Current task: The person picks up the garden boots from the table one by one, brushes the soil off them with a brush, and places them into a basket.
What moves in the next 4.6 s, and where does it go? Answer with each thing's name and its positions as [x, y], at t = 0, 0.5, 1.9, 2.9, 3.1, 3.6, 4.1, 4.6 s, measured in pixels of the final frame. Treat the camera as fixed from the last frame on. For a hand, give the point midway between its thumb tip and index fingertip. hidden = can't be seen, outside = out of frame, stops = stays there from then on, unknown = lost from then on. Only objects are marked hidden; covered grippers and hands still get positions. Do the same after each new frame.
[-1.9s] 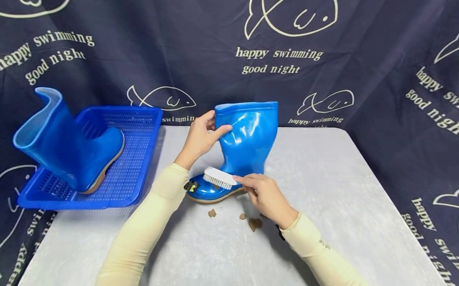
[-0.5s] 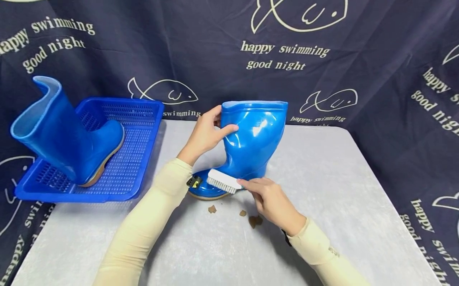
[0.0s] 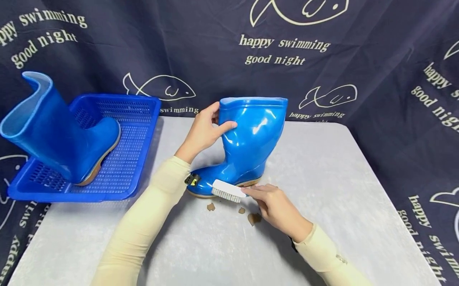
blue rubber garden boot: [245, 147] [245, 146] [248, 142] [250, 139] [253, 114] [239, 112] [234, 114] [220, 108]
white scrub brush with blue handle: [239, 193] [234, 182] [298, 189] [298, 192] [299, 192] [298, 191] [292, 190] [289, 190]
left hand: [237, 115] [237, 116] [253, 92] [257, 97] [255, 78] [250, 60] [231, 63] [228, 57]
right hand: [253, 194] [247, 184] [310, 196] [310, 200] [310, 200] [309, 199] [303, 198] [299, 197]

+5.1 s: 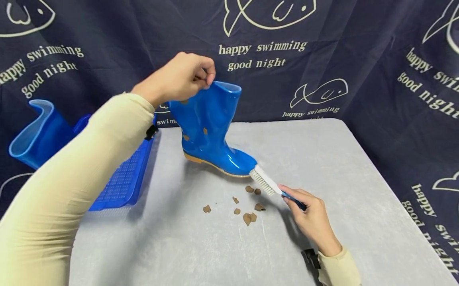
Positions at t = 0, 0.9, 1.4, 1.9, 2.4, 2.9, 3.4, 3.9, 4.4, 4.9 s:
blue rubber garden boot: [208, 129] [226, 140] [221, 140] [220, 140] [221, 142] [221, 139] stops
white scrub brush with blue handle: [276, 188] [275, 187] [264, 175] [256, 164] [235, 144] [227, 150] [233, 141] [228, 156] [245, 144] [248, 157]
left hand: [211, 82] [221, 110] [202, 120] [197, 127] [194, 125] [196, 122] [195, 122] [197, 122] [196, 118] [197, 118]
right hand: [286, 194] [285, 194] [275, 181] [267, 168] [251, 149] [241, 152] [248, 145] [242, 157] [259, 148] [262, 159]

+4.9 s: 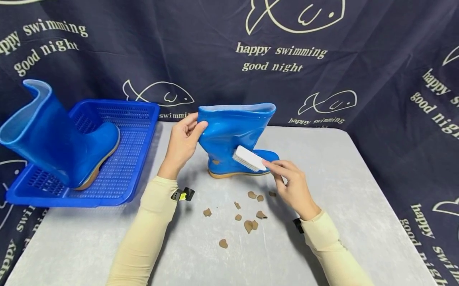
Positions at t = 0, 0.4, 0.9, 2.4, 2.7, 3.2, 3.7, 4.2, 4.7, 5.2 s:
white scrub brush with blue handle: [260, 163] [263, 155] [262, 163] [234, 163] [233, 156] [231, 164] [225, 155] [239, 170] [231, 156] [244, 173]
left hand: [211, 118] [211, 118] [211, 119] [207, 103] stops
right hand: [274, 166] [277, 160] [275, 168] [247, 164] [246, 158] [244, 166] [239, 159] [251, 172] [245, 159] [258, 175]

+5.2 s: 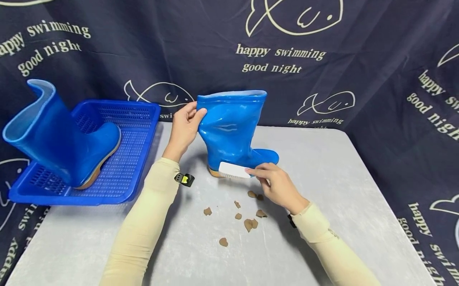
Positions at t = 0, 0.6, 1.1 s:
blue rubber garden boot: [231, 133] [231, 133] [242, 135]
white scrub brush with blue handle: [245, 172] [261, 165] [275, 166]
left hand: [209, 105] [209, 105] [223, 98]
right hand: [259, 174] [275, 168] [291, 171]

